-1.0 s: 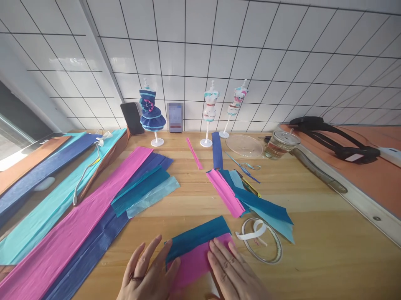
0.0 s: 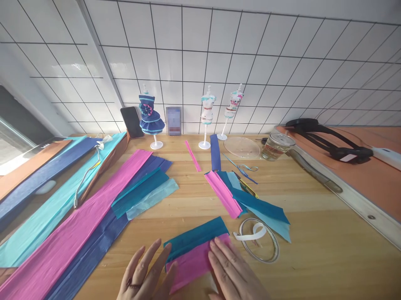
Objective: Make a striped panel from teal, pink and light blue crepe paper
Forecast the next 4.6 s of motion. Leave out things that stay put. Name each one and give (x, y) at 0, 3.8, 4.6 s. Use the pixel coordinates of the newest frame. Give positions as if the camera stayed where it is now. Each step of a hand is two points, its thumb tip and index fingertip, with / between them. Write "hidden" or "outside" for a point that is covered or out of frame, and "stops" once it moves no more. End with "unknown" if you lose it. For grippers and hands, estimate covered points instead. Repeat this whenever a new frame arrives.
yellow and black thread snips: (248, 189) (250, 187) (255, 178)
left hand: (166, 279)/(175, 270) (168, 251)/(167, 233) (178, 250)/(181, 235)
right hand: (210, 285)/(207, 255) (266, 191)/(260, 190) (267, 181)/(256, 175)

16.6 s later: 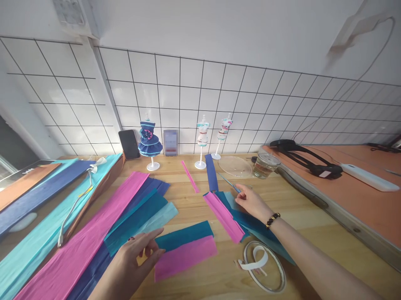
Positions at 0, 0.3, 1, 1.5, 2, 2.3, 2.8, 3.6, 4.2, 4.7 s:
short dark blue crepe paper strip: (212, 172) (212, 172) (211, 173) (218, 171) (222, 172) (218, 173) stops
small light blue crepe paper piece: (231, 201) (231, 201) (231, 201) (231, 201) (231, 201) (231, 201) (231, 197) (232, 193) (246, 184) (230, 210)
right hand: (230, 197)/(231, 192) (229, 197)/(230, 192) (217, 194)/(216, 189) (234, 174)/(233, 171) (242, 179)/(240, 175) (231, 197)/(230, 191) (234, 193)/(231, 184) (236, 196)/(232, 183) (253, 185)/(256, 168) (241, 206)/(239, 189)

